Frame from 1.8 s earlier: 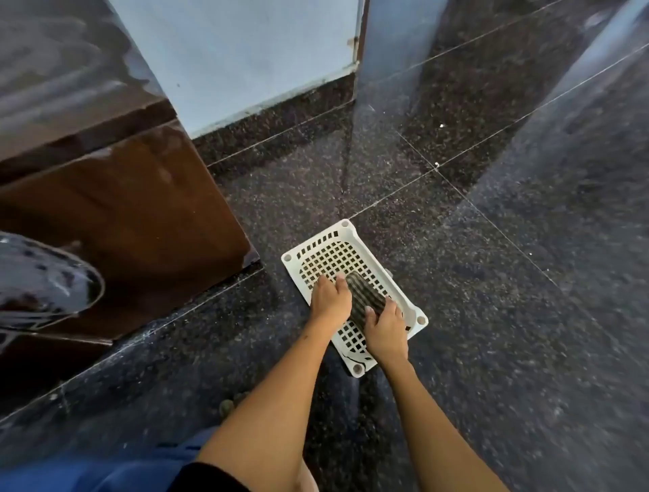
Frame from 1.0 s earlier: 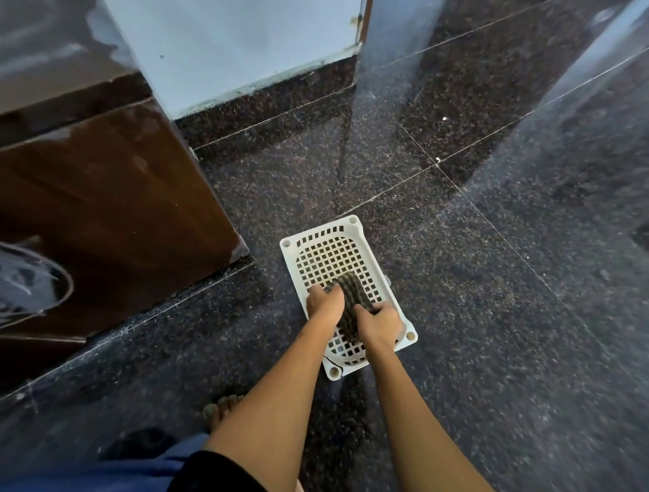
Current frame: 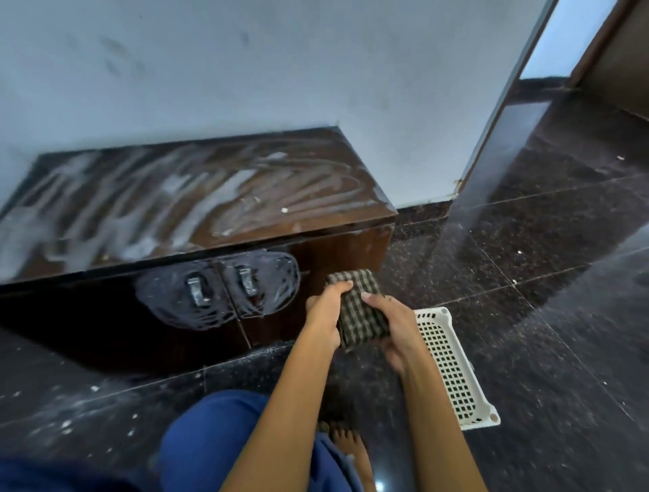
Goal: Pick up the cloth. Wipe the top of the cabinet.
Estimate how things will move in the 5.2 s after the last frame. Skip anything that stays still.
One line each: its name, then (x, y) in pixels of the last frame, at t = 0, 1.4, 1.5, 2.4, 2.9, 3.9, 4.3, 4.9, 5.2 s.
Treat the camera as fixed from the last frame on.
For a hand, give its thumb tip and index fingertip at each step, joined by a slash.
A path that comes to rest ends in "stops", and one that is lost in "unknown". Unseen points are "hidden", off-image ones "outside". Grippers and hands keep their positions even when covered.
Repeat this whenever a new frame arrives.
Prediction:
green checkered cloth: (358, 308) (41, 215) (41, 209) (39, 147) (40, 156) (49, 151) (43, 151) (36, 149) (38, 149)
left hand: (356, 280)/(342, 292) outside/(8, 190) outside/(14, 194) outside outside outside outside outside/(1, 212) outside
right hand: (360, 297)/(360, 298) (25, 202)/(27, 201) (28, 202)/(25, 199) (18, 156)/(41, 155) (20, 175)/(31, 156) (44, 172)/(44, 152) (42, 169)/(43, 152) stops

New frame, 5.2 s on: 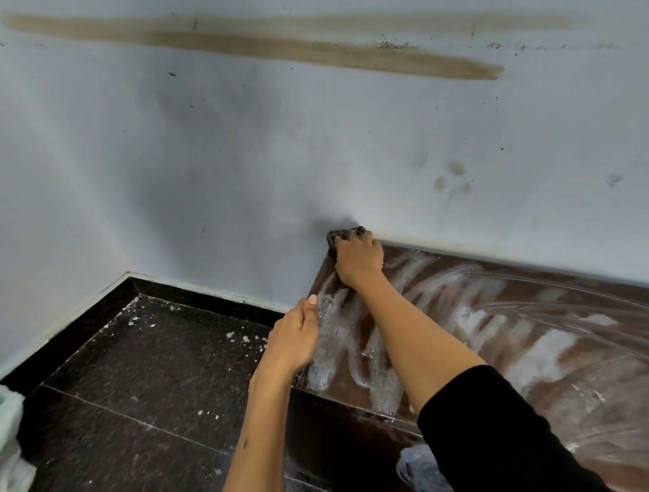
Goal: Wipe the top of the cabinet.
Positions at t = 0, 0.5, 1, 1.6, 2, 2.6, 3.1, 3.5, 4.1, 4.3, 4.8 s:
green checkered cloth: (346, 238) (373, 243) (347, 246) (341, 242) (334, 250) (346, 248) (345, 252) (339, 270) (334, 265) (332, 270) (326, 280)
left hand: (313, 294)/(315, 295) (316, 295)/(311, 292) (318, 299)/(305, 292) (315, 299)/(308, 291) (314, 298)/(307, 292) (314, 297)/(310, 293) (306, 295)/(309, 294) (298, 292)/(307, 297) (292, 296)/(313, 301) (291, 292)/(313, 297) (282, 292)/(313, 300)
right hand: (344, 255)/(344, 241) (359, 258)/(363, 251) (346, 261)/(343, 246) (343, 254)/(340, 244) (337, 261)/(328, 251) (340, 261)/(342, 255) (332, 266)/(340, 258) (326, 285)/(331, 277) (321, 280)/(329, 270) (317, 284)/(326, 277) (309, 301)/(320, 293)

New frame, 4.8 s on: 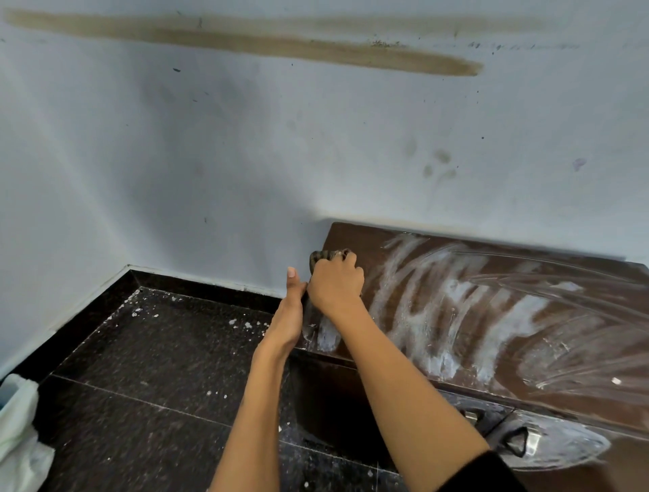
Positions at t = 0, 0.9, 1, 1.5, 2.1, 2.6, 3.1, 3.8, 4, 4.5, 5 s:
green checkered cloth: (329, 259) (328, 269) (323, 281) (322, 290) (314, 305) (315, 305) (316, 304) (314, 326) (317, 310) (325, 309) (334, 308)
left hand: (292, 266)/(317, 277) (275, 272)/(311, 289) (273, 271)/(319, 290) (271, 269)/(323, 294) (267, 267)/(316, 303) (249, 268)/(286, 292) (253, 264)/(287, 288) (267, 261)/(294, 282) (272, 261)/(300, 284) (284, 260)/(308, 285) (293, 260)/(313, 282)
right hand: (313, 277)/(323, 271) (312, 286)/(320, 279) (306, 298)/(317, 287) (303, 306)/(316, 291) (291, 322)/(312, 294) unknown

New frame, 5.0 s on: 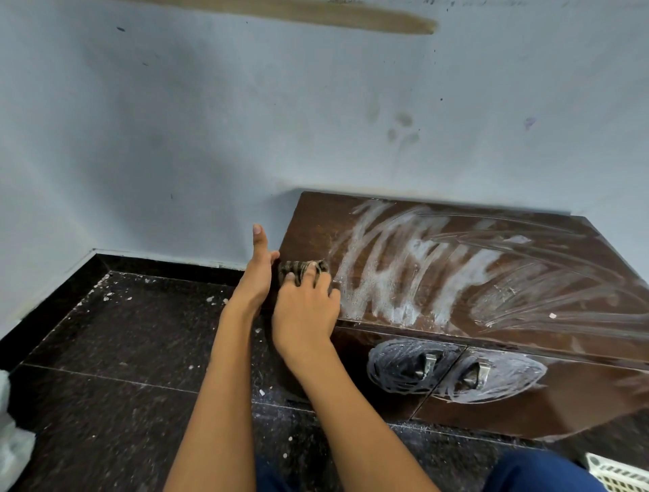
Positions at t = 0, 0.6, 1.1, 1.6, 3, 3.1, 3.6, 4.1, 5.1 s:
green checkered cloth: (303, 271) (322, 273) (319, 271) (312, 252) (325, 226) (327, 230) (333, 223) (336, 224) (340, 205)
left hand: (259, 225)/(283, 249) (263, 224)/(282, 248) (262, 226)/(286, 248) (250, 224)/(269, 246) (295, 261)/(287, 245) (295, 264)/(288, 243) (304, 263)/(300, 241) (308, 265)/(299, 238) (314, 253)/(304, 236)
right hand: (285, 293)/(295, 267) (305, 297)/(315, 264) (303, 293)/(311, 262) (297, 269)/(302, 249) (303, 248)/(319, 232) (303, 249)/(316, 241) (311, 239)/(320, 234) (309, 240)/(321, 236) (318, 224)/(331, 217)

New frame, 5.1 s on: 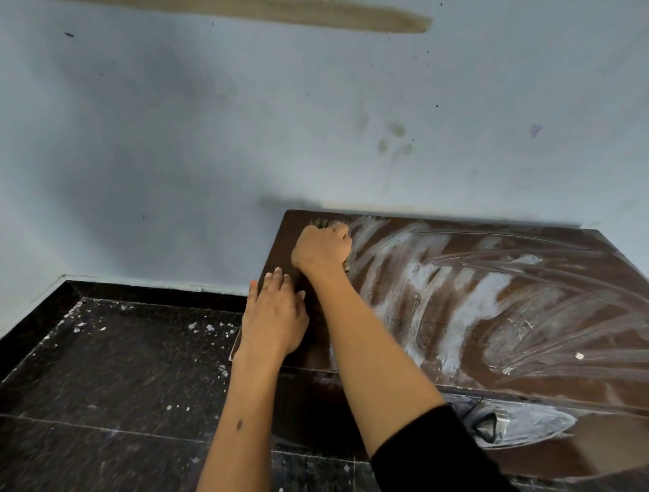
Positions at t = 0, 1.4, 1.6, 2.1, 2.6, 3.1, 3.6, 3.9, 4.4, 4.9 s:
green checkered cloth: (329, 226) (307, 207) (316, 206) (306, 209) (335, 209) (356, 206) (353, 210) (372, 207) (350, 212) (338, 228)
left hand: (299, 286)/(287, 265) (300, 282)/(288, 260) (301, 281)/(289, 259) (305, 280)/(292, 259) (305, 279)/(291, 260) (308, 278)/(296, 258) (309, 277)/(296, 258) (304, 278)/(290, 258) (298, 279)/(286, 259) (295, 286)/(284, 265)
right hand: (304, 249)/(318, 239) (301, 223)/(301, 209) (314, 225)/(315, 212) (300, 230)/(302, 216) (325, 231)/(329, 219) (345, 226)/(349, 219) (341, 227)/(348, 219) (355, 230)/(362, 222) (337, 232)/(341, 227) (323, 244)/(332, 237)

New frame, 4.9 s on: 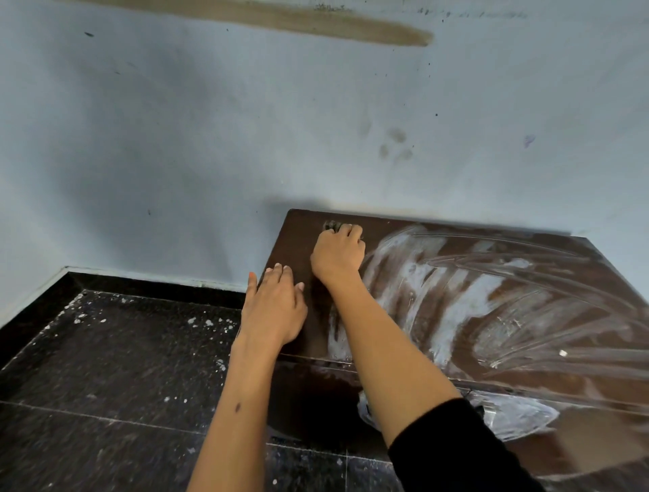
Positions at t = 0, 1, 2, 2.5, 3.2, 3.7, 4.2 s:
green checkered cloth: (339, 227) (332, 249) (327, 303) (332, 321) (332, 303) (332, 308) (340, 323)
left hand: (297, 280)/(286, 261) (291, 283)/(280, 267) (290, 286)/(277, 271) (297, 299)/(286, 279) (295, 302)/(281, 281) (296, 301)/(285, 280) (298, 297)/(287, 276)
right hand: (324, 243)/(333, 236) (322, 263)/(327, 255) (312, 319)/(321, 297) (306, 369)/(322, 342) (313, 325)/(323, 304) (312, 331)/(325, 305) (316, 366)/(330, 331)

